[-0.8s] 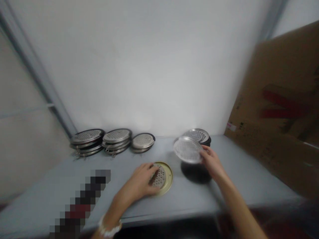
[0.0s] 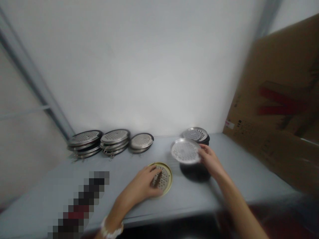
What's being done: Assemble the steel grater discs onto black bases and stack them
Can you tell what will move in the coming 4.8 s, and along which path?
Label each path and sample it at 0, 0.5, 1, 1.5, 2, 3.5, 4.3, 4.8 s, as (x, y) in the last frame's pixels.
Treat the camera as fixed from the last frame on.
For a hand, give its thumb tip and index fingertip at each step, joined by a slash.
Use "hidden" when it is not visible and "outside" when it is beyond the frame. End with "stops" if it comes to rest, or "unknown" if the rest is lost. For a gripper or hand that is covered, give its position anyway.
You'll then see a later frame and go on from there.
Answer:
left hand: (160, 193)/(163, 170) (157, 190)/(161, 171) (157, 189)/(161, 170) (156, 189)/(161, 170) (157, 185)/(161, 170) (156, 185)/(157, 172) (153, 184)/(157, 172) (152, 185)/(157, 171)

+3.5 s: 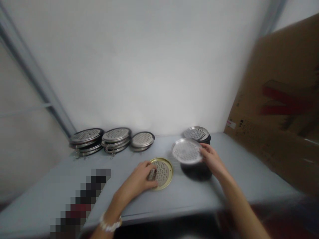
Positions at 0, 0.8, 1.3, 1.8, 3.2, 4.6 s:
silver perforated steel lid: (188, 151) (188, 151) (188, 151) (188, 152) (179, 157) (159, 170)
left hand: (157, 183)/(158, 171) (154, 182)/(158, 170) (153, 183)/(158, 170) (156, 186)/(158, 170) (159, 166)/(159, 155) (150, 160)/(148, 154)
right hand: (198, 148)/(198, 145) (198, 148)/(198, 145) (198, 148)/(199, 145) (198, 148)/(199, 145) (189, 153)/(189, 149) (175, 173)/(166, 172)

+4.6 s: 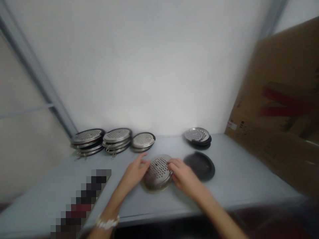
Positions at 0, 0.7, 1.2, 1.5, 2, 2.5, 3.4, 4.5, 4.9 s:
silver perforated steel lid: (159, 171) (159, 175) (160, 175) (160, 176) (162, 176) (167, 177) (162, 181) hidden hidden
black round base: (199, 166) (199, 166) (199, 166) (196, 168) (188, 173) (175, 180) (167, 181) (156, 169) (160, 174)
left hand: (151, 161)/(148, 155) (152, 199)/(156, 163) (156, 199)/(156, 164) (156, 199)/(157, 164) (159, 202)/(159, 163) (157, 195)/(162, 166) unknown
right hand: (175, 174)/(167, 173) (166, 196)/(165, 169) (165, 195)/(165, 168) (191, 157)/(191, 149) (194, 159)/(191, 156) (184, 164)/(185, 168) (173, 162)/(170, 158) (180, 170)/(174, 166) (187, 168)/(181, 166)

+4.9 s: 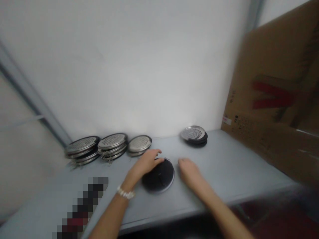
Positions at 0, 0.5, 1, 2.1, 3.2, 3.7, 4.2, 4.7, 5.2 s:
small metal ring clip: (168, 160) (169, 157) (183, 153) (176, 162) (164, 176) (165, 177) (163, 177) (165, 178) (167, 179)
left hand: (162, 162)/(161, 156) (171, 159)/(170, 156) (183, 151)/(182, 152) (172, 171)/(174, 169) (164, 175)/(163, 175) (165, 180)/(165, 181) (164, 180)/(163, 185) (163, 184)/(168, 186) (162, 185)/(168, 186)
right hand: (185, 168)/(179, 166) (185, 169)/(178, 165) (180, 156)/(179, 153) (187, 157)/(185, 163) (166, 180)/(164, 183) (167, 177)/(165, 180) (165, 179)/(161, 180) (168, 178)/(165, 181) (168, 178)/(165, 182)

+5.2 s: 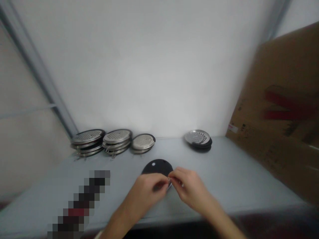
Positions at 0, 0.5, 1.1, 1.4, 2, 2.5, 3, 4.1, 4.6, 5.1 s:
small metal ring clip: (169, 179) (166, 174) (169, 175) (169, 177) (170, 174) (169, 172) (167, 176) (167, 176) (166, 177) (165, 179)
left hand: (165, 185)/(170, 187) (162, 180)/(168, 183) (164, 182)/(168, 186) (162, 183)/(167, 187) (164, 179)/(168, 182) (169, 177)/(171, 184) (167, 180)/(170, 186) (168, 178)/(168, 183) (165, 179)/(167, 184) (163, 182)/(166, 186)
right hand: (171, 179)/(167, 183) (174, 180)/(162, 173) (171, 177)/(171, 181) (172, 176)/(167, 184) (173, 174)/(168, 180) (171, 173)/(171, 179) (168, 179)/(170, 186) (169, 178)/(171, 185) (168, 178)/(169, 184) (167, 180)/(168, 186)

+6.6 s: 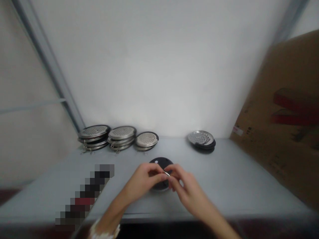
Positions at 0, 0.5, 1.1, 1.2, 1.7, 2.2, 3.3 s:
small metal ring clip: (167, 174) (166, 176) (168, 178) (168, 181) (165, 183) (166, 179) (165, 179)
left hand: (167, 175)/(167, 180) (168, 177)/(168, 176) (166, 180)/(169, 183) (165, 182)/(170, 185) (161, 185)/(165, 189) stops
right hand: (168, 178)/(164, 173) (164, 178)/(162, 174) (170, 179)/(168, 182) (170, 181)/(169, 184) (169, 184)/(168, 189) (171, 182)/(165, 184) (172, 181)/(166, 183)

